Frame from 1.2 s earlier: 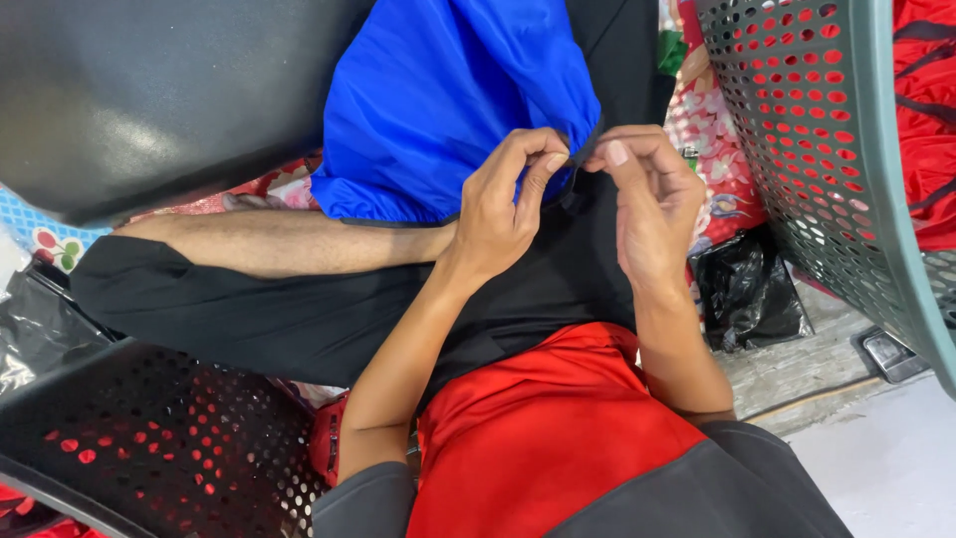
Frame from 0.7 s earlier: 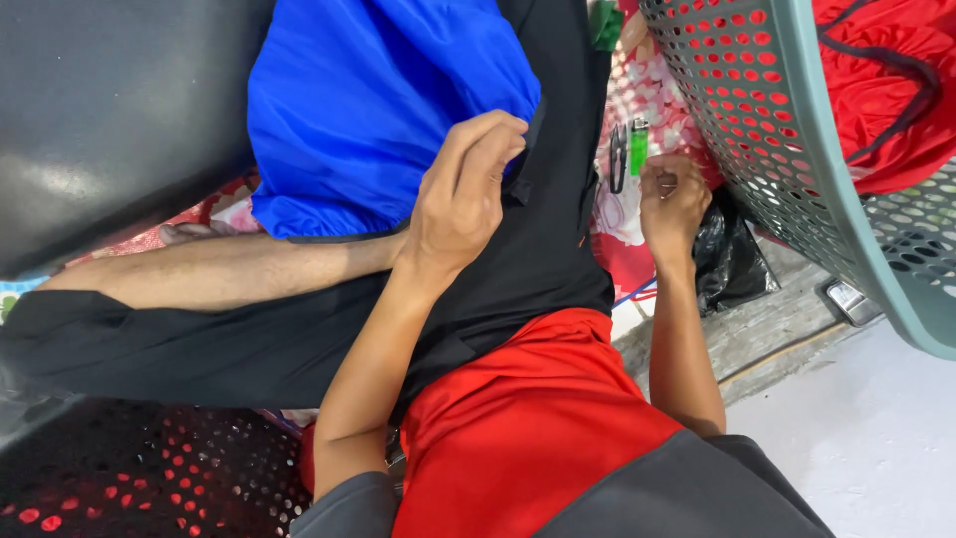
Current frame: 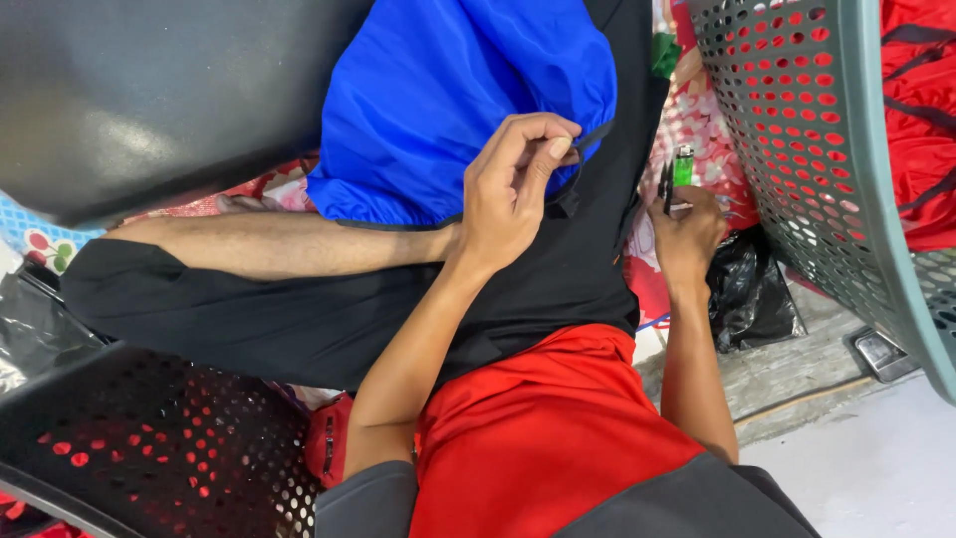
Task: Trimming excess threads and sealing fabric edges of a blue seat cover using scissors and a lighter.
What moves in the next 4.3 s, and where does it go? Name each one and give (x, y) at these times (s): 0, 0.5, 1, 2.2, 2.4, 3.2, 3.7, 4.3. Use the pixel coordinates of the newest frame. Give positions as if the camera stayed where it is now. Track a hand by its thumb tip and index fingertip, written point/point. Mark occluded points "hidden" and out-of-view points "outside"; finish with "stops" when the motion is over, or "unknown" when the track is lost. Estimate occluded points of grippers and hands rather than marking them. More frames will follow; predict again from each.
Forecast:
small black thread snips: (666, 188) (589, 224) (591, 198) (598, 188) (597, 189) (600, 187) (600, 187) (617, 217)
left hand: (556, 134)/(569, 133) (568, 140)/(576, 135) (572, 146)/(580, 141) (575, 153)/(585, 151) (574, 151)/(584, 149) (575, 153)/(587, 154) (576, 154)/(589, 156) (556, 143)/(572, 147)
right hand: (658, 203)/(671, 195) (594, 231)/(587, 203) (596, 201)/(571, 183) (602, 190)/(581, 178) (600, 188)/(581, 179) (602, 188)/(581, 179) (603, 189)/(585, 180) (622, 213)/(596, 203)

